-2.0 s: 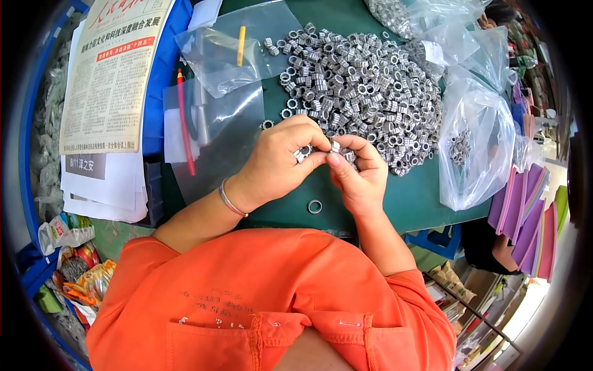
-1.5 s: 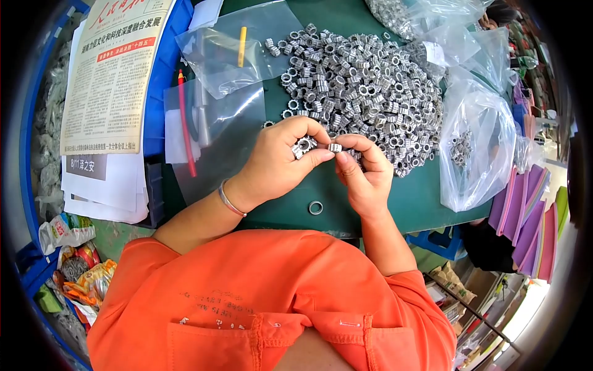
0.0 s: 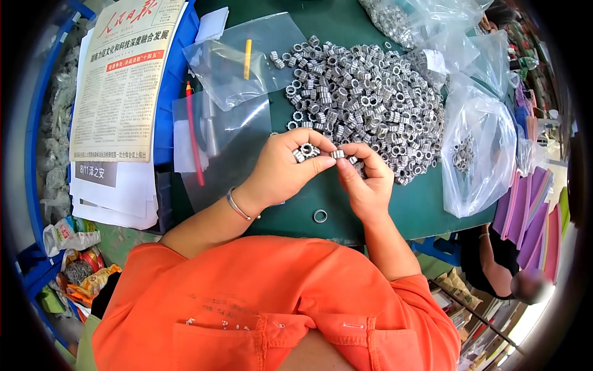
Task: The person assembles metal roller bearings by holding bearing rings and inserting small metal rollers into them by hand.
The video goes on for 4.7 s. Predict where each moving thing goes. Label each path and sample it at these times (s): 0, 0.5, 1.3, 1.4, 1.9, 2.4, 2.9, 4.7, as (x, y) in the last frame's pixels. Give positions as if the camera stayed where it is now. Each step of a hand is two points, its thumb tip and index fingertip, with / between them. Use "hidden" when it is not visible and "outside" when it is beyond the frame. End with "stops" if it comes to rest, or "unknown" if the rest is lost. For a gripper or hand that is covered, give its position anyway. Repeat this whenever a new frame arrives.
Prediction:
handful of metal roller bearings: (306, 152) (296, 143) (274, 132) (264, 126) (261, 127) (264, 128) (256, 125) (257, 127)
metal roller bearing: hidden hidden (306, 165) (306, 165) (310, 175) (315, 180) hidden (331, 185)
metal roller bearing: hidden hidden (304, 148) (304, 148) (304, 148) (304, 148) (306, 151) (312, 187)
left hand: (330, 160)/(331, 150) (323, 147)/(328, 135) (262, 99)/(284, 97) (251, 94)/(269, 96) (253, 95)/(267, 100) (255, 97)/(269, 102) (244, 93)/(258, 95) (245, 94)/(260, 98)
right hand: (339, 162)/(342, 151) (341, 169)/(339, 157) (480, 143)/(482, 140) (397, 152)/(398, 140) (319, 175)/(315, 163) (328, 173)/(320, 173) (314, 155)/(307, 144) (311, 194)/(317, 184)

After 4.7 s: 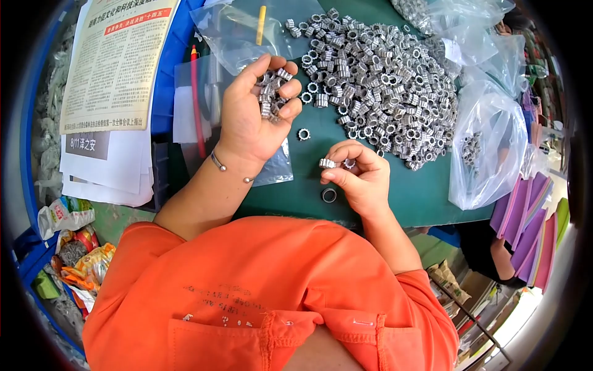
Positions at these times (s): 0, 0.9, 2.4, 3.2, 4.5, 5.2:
handful of metal roller bearings: (272, 94) (257, 85) (293, 105) (328, 145) (321, 132) (326, 139)
metal roller bearing: (304, 134) (312, 140) (340, 134) hidden hidden hidden
small bunch of roller bearings: hidden hidden (356, 158) (381, 168) hidden (375, 145)
left hand: (261, 57)/(278, 62) (244, 50)/(261, 52) (305, 84)/(313, 74) (345, 121)/(354, 124) (335, 99)/(343, 100) (340, 115)/(347, 113)
right hand: (325, 171)/(331, 161) (311, 145)/(310, 130) (351, 129)/(342, 124) (393, 143)/(385, 147) (381, 130)/(376, 130) (349, 129)/(361, 121)

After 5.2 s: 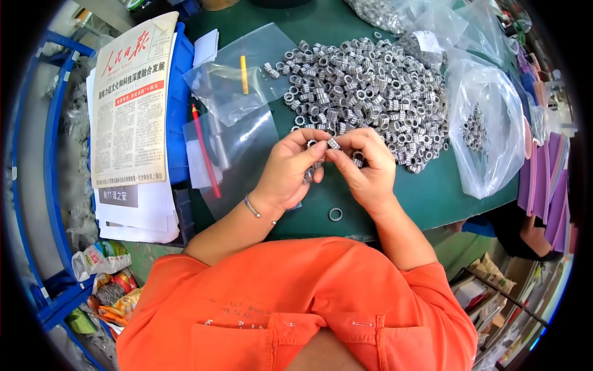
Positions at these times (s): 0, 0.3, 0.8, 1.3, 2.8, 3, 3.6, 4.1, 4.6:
handful of metal roller bearings: (312, 165) (310, 167) (311, 170) (283, 134) (314, 148) (303, 147) (306, 155) (291, 150) (314, 152)
small bunch of roller bearings: (358, 160) (353, 163) (363, 155) hidden (364, 158) (364, 155) (366, 155) (377, 169) (373, 146)
left hand: (320, 141)/(327, 138) (317, 140)/(326, 138) (318, 138)/(328, 135) (293, 123)/(294, 115) (318, 155)/(316, 140) (331, 156)/(325, 138) (334, 157)/(329, 140) (316, 141)/(313, 134) (326, 155)/(319, 146)
right hand: (331, 151)/(339, 142) (332, 151)/(337, 142) (344, 149)/(346, 139) (338, 150)/(338, 142) (343, 161)/(346, 149) (345, 156)/(347, 145) (345, 159)/(347, 149) (367, 142)/(357, 132) (353, 143)/(348, 135)

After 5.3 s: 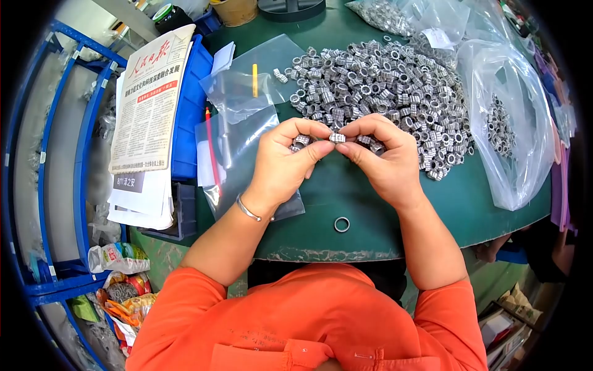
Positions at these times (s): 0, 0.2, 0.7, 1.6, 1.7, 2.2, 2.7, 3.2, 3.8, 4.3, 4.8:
handful of metal roller bearings: (300, 143) (298, 145) (302, 148) (304, 141) (300, 141) (299, 162) (306, 157) (306, 167) (305, 146) (309, 171) (311, 173)
small bunch of roller bearings: (370, 144) (368, 144) (374, 148) (367, 143) (369, 141) (376, 160) (366, 146) (365, 152) (365, 144) (367, 154) (361, 163)
left hand: (329, 144)/(324, 134) (329, 144)/(324, 135) (320, 152)/(319, 138) (324, 137)/(325, 135) (322, 136)/(324, 132) (314, 129)/(320, 125) (325, 140)/(328, 133) (316, 133)/(322, 129) (329, 145)/(327, 132) (315, 157)/(331, 125) (320, 148)/(335, 133)
right hand: (343, 147)/(346, 134) (342, 147)/(344, 130) (352, 136)/(346, 128) (339, 145)/(339, 130) (345, 142)/(339, 131) (364, 135)/(349, 119) (336, 148)/(339, 135) (344, 144)/(345, 134) (341, 141)/(342, 137) (339, 144)/(333, 132) (336, 155)/(322, 142)

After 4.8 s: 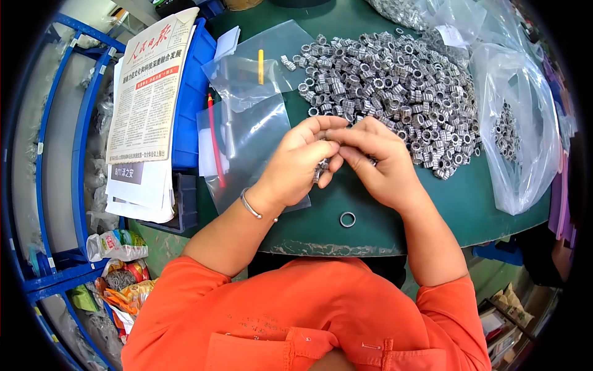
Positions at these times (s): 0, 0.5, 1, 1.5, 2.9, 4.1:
handful of metal roller bearings: (321, 167) (320, 149) (317, 156) (314, 145) (317, 162) (320, 149)
small bunch of roller bearings: (372, 160) (374, 146) (379, 143) (386, 140) (391, 151) hidden
left hand: (331, 142)/(346, 126) (338, 134)/(342, 124) (332, 128)/(332, 126) (333, 129)/(336, 121) (330, 134)/(345, 127) (319, 137)/(339, 112)
right hand: (347, 150)/(334, 137) (353, 142)/(352, 125) (356, 138)/(356, 127) (358, 139)/(357, 127) (389, 120)/(371, 114) (378, 113)/(373, 101)

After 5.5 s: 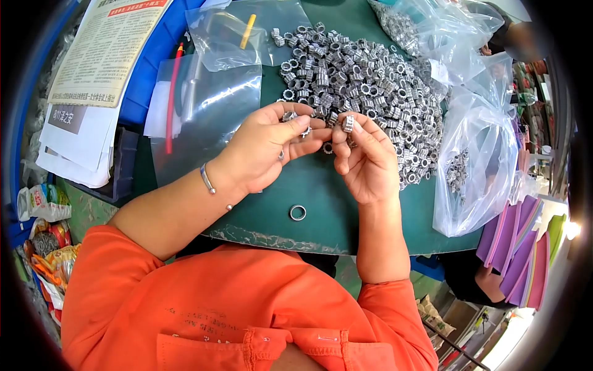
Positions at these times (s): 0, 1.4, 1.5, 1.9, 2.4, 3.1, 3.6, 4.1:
handful of metal roller bearings: (295, 128) (294, 137) (293, 139) (303, 135) (293, 128) (288, 113) (278, 113) (275, 81)
metal roller bearing: (348, 124) (339, 129) (348, 127) (366, 123) (330, 130) (278, 210) (330, 201) (322, 142)
left hand: (307, 113)/(312, 109) (294, 103)/(315, 110) (298, 105)/(316, 110) (313, 115)/(328, 115) (319, 131)/(324, 123) (291, 88)/(306, 94) (289, 90)/(299, 86) (282, 80)/(287, 72)
right hand: (358, 122)/(344, 114) (341, 131)/(336, 124) (352, 126)/(341, 119) (376, 124)/(360, 117) (332, 137)/(336, 125) (357, 139)/(352, 137) (339, 195)/(329, 198) (328, 146)/(327, 138)

